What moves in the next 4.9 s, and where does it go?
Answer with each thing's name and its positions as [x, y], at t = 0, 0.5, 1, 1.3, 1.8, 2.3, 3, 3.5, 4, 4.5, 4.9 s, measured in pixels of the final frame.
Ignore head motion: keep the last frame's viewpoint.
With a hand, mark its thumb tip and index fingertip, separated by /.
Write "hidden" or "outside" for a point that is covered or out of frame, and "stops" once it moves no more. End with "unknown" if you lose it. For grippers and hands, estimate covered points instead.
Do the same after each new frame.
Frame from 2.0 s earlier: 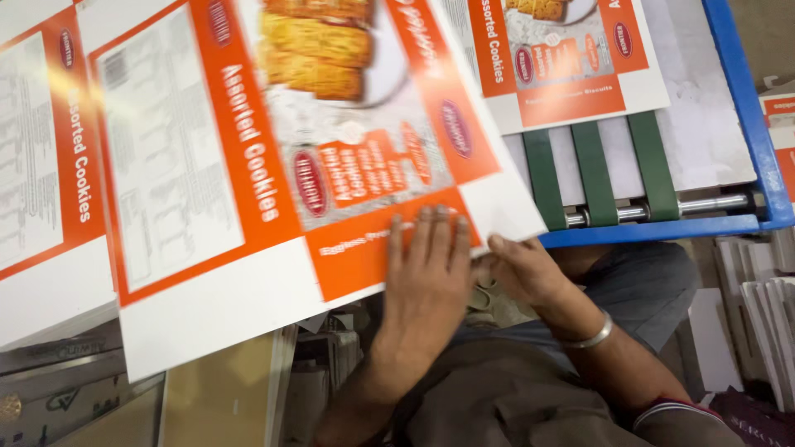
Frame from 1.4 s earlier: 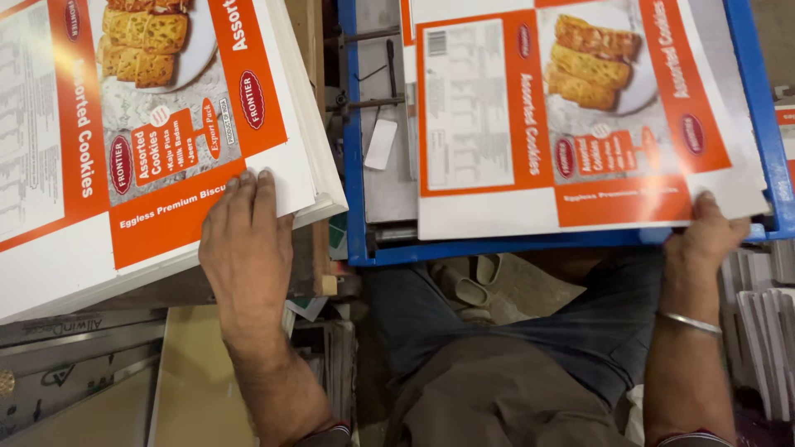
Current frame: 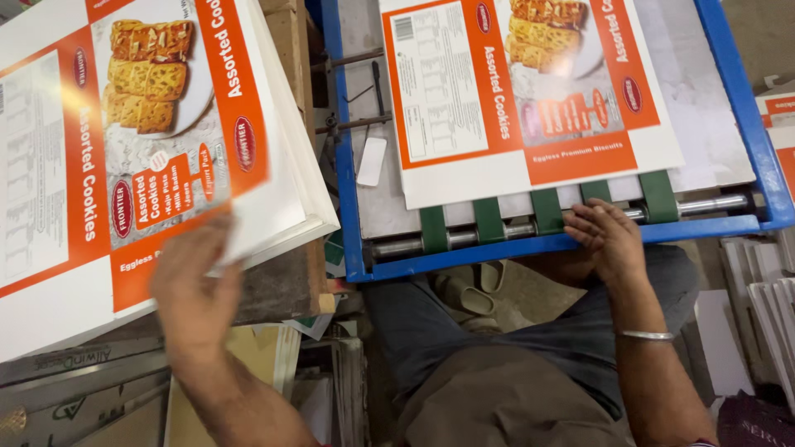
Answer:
orange and white cookie box sheet: [109, 149] [292, 143] [494, 105] [539, 130] [526, 146] [517, 90] [494, 28] [494, 28] [494, 28] hidden hidden
orange and white cookie box sheet: hidden [131, 145] [131, 145] [100, 147] [107, 145] [107, 147] [262, 129] [496, 99] [535, 164] [520, 121] [509, 83]
orange and white cookie box sheet: hidden hidden hidden hidden hidden hidden [62, 158] [62, 158] [96, 146] [104, 140] [101, 139]
left hand: [235, 254]/[223, 219] [471, 274]/[450, 232] [290, 236]/[255, 201] [271, 226]/[249, 205] [269, 228]/[253, 213] [276, 252]/[256, 215] [459, 262]/[440, 214] [296, 230]/[255, 192] [267, 224]/[252, 203] [266, 227]/[252, 208] [270, 243]/[254, 212]
right hand: [599, 208]/[590, 200] [468, 246]/[454, 216] [645, 179]/[664, 161] [689, 213]/[713, 190] [689, 217]/[712, 193] [627, 182]/[621, 174] [481, 234]/[464, 204] [649, 175]/[668, 153] [699, 250]/[715, 224] [689, 180]/[712, 156] [611, 178]/[603, 174]

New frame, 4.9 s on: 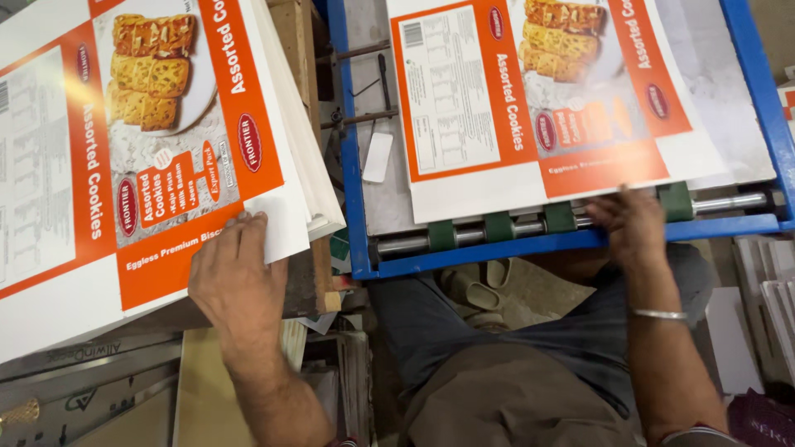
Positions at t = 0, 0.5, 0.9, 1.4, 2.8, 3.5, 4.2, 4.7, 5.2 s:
orange and white cookie box sheet: [524, 84] [520, 42] [520, 42] [520, 42] hidden hidden hidden hidden hidden
orange and white cookie box sheet: [109, 151] [150, 156] [359, 130] [539, 123] [534, 57] [534, 57] [534, 57] hidden hidden
orange and white cookie box sheet: hidden hidden [98, 151] [98, 151] [108, 146] [375, 121] [534, 167] [525, 123] [519, 49]
left hand: [277, 247]/[262, 216] [286, 250]/[276, 211] [442, 283]/[410, 228] [283, 228]/[256, 198] [201, 224]/[188, 204] [386, 286]/[345, 236] [278, 224]/[260, 198] [277, 230]/[260, 206] [261, 252]/[245, 213]
right hand: [626, 185]/[618, 180] [537, 217]/[515, 199] [544, 198]/[547, 175] [706, 199]/[730, 178] [596, 204]/[586, 194] [606, 177]/[604, 156] [732, 258]/[746, 231] [710, 180]/[728, 159] [614, 198]/[605, 191]

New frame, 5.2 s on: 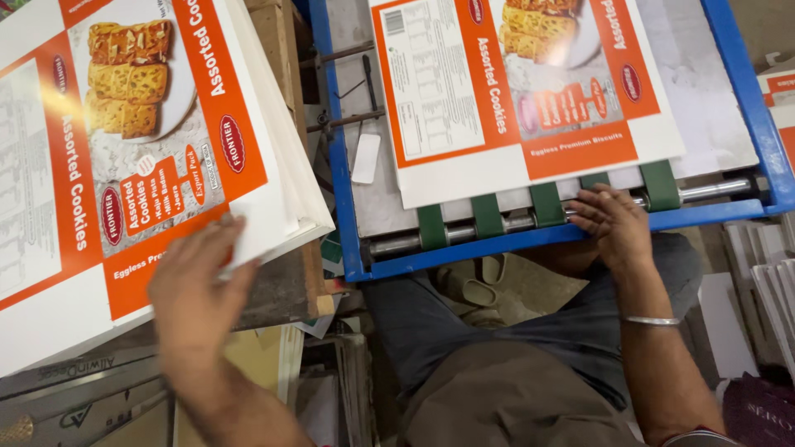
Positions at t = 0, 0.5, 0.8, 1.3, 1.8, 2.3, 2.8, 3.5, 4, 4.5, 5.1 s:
orange and white cookie box sheet: [93, 161] [226, 149] [382, 116] [535, 128] [526, 146] [520, 87] [490, 53] [490, 53] hidden hidden hidden
orange and white cookie box sheet: hidden [25, 204] [25, 204] [82, 166] [89, 168] [90, 158] [168, 179] [482, 128] [487, 182] [507, 126] [535, 64]
orange and white cookie box sheet: hidden hidden hidden hidden hidden hidden outside outside outside outside [89, 156]
left hand: [253, 264]/[234, 226] [409, 253]/[393, 214] [397, 277]/[360, 232] [264, 236]/[244, 211] [262, 236]/[248, 224] [275, 251]/[256, 223] [354, 257]/[344, 231] outside [348, 285]/[331, 263] [261, 233]/[250, 211] [212, 250]/[206, 225]
right hand: [605, 194]/[596, 187] [493, 246]/[467, 220] [573, 182]/[578, 157] [684, 208]/[706, 183] [689, 218]/[709, 196] [614, 191]/[607, 184] [509, 238]/[485, 218] [667, 185]/[667, 172] [691, 247]/[708, 217] [686, 176]/[704, 157] [610, 204]/[599, 196]

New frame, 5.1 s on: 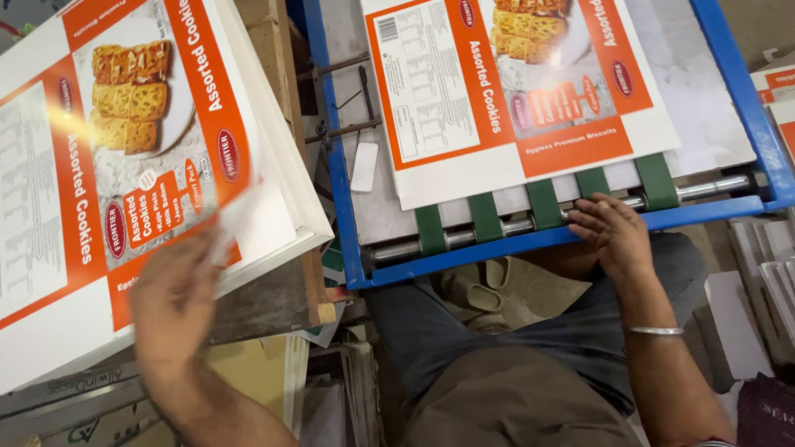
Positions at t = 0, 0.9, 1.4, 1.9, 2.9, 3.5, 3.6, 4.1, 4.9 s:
orange and white cookie box sheet: [93, 174] [466, 118] [530, 163] [515, 124] [488, 39] [488, 39] [488, 39] [488, 39] hidden
orange and white cookie box sheet: [267, 211] [267, 211] [86, 175] [96, 169] [240, 152] [498, 111] [514, 121] [505, 166] [460, 79]
orange and white cookie box sheet: hidden hidden hidden hidden [49, 191] [49, 191] [49, 191] [73, 174] [55, 175]
left hand: [213, 262]/[208, 238] [336, 273]/[290, 237] [259, 244]/[241, 224] [259, 245]/[244, 233] [422, 255]/[412, 215] [282, 234]/[251, 199] [275, 235]/[250, 204] [256, 238]/[245, 222] [266, 254]/[243, 224]
right hand: [605, 204]/[595, 196] [634, 180]/[648, 156] [706, 235]/[721, 210] [693, 168]/[712, 147] [483, 242]/[459, 222] [659, 177]/[683, 157] [680, 181]/[706, 163] [691, 240]/[712, 213] [594, 207]/[583, 199]

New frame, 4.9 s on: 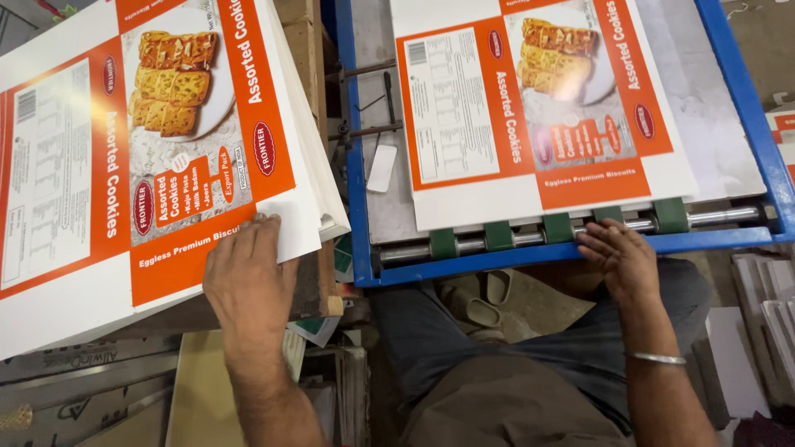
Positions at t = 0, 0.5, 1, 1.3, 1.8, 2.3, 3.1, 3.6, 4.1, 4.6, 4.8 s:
orange and white cookie box sheet: [128, 155] [109, 203] [379, 162] [527, 125] [537, 180] [529, 123] [528, 56] [528, 56] [528, 56] [528, 56] hidden
orange and white cookie box sheet: hidden [114, 158] [114, 158] [114, 158] [126, 157] [135, 157] [179, 156] [404, 130] [545, 160] [535, 142] [527, 118]
left hand: [293, 249]/[274, 217] [344, 250]/[335, 216] [384, 280]/[348, 235] [291, 225]/[266, 197] [275, 232]/[260, 217] [280, 240]/[266, 222] [322, 240]/[308, 210] [400, 280]/[371, 238] [288, 230]/[273, 202] [285, 235]/[276, 211] [286, 237]/[276, 210]
right hand: [615, 229]/[604, 221] [543, 238]/[521, 220] [614, 191]/[620, 166] [698, 199]/[724, 178] [713, 272]/[733, 244] [666, 190]/[673, 182] [541, 230]/[521, 211] [595, 198]/[599, 177] [716, 246]/[734, 221] [703, 204]/[723, 179] [674, 180]/[683, 171]

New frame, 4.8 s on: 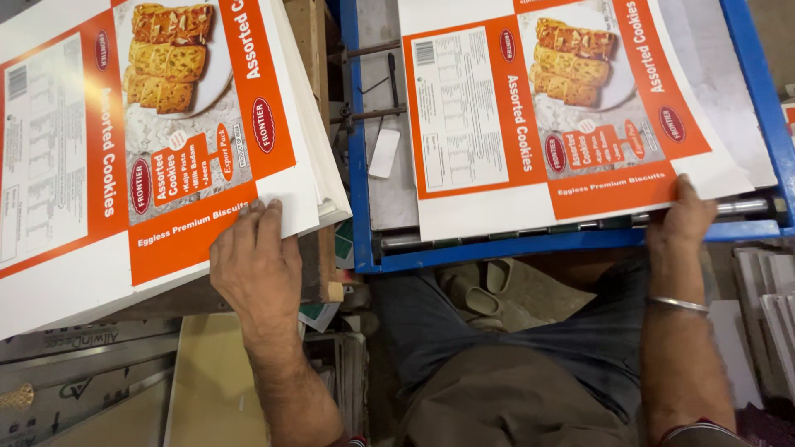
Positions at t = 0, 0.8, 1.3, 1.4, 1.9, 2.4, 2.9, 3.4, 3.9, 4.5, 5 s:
orange and white cookie box sheet: [534, 109] [630, 26] [630, 26] [630, 26] [630, 26] hidden hidden hidden hidden hidden hidden
orange and white cookie box sheet: [124, 137] [215, 141] [464, 88] [502, 84] [536, 161] [530, 123] [487, 72] [487, 72] [487, 72] [487, 72] hidden
orange and white cookie box sheet: hidden [120, 141] [120, 141] [120, 141] [128, 149] [135, 153] [96, 170] [222, 145] [521, 81] [535, 163] [531, 109]
orange and white cookie box sheet: hidden hidden hidden hidden hidden hidden [274, 201] [274, 201] [274, 201] [99, 150] [95, 159]
left hand: [285, 230]/[275, 203] [391, 241]/[384, 200] [360, 246]/[317, 203] [320, 224]/[275, 189] [294, 223]/[276, 197] [284, 237]/[273, 212] [197, 229]/[202, 218] [446, 255]/[434, 216] [305, 245]/[269, 209] [280, 228]/[254, 205] [261, 235]/[254, 210]
right hand: [681, 177]/[690, 167] [520, 237]/[493, 208] [635, 179]/[650, 154] [662, 180]/[680, 154] [704, 264]/[727, 233] [704, 188]/[726, 167] [613, 205]/[599, 198] [487, 222]/[462, 200] [676, 171]/[664, 152] [698, 258]/[723, 232] [679, 180]/[684, 165]

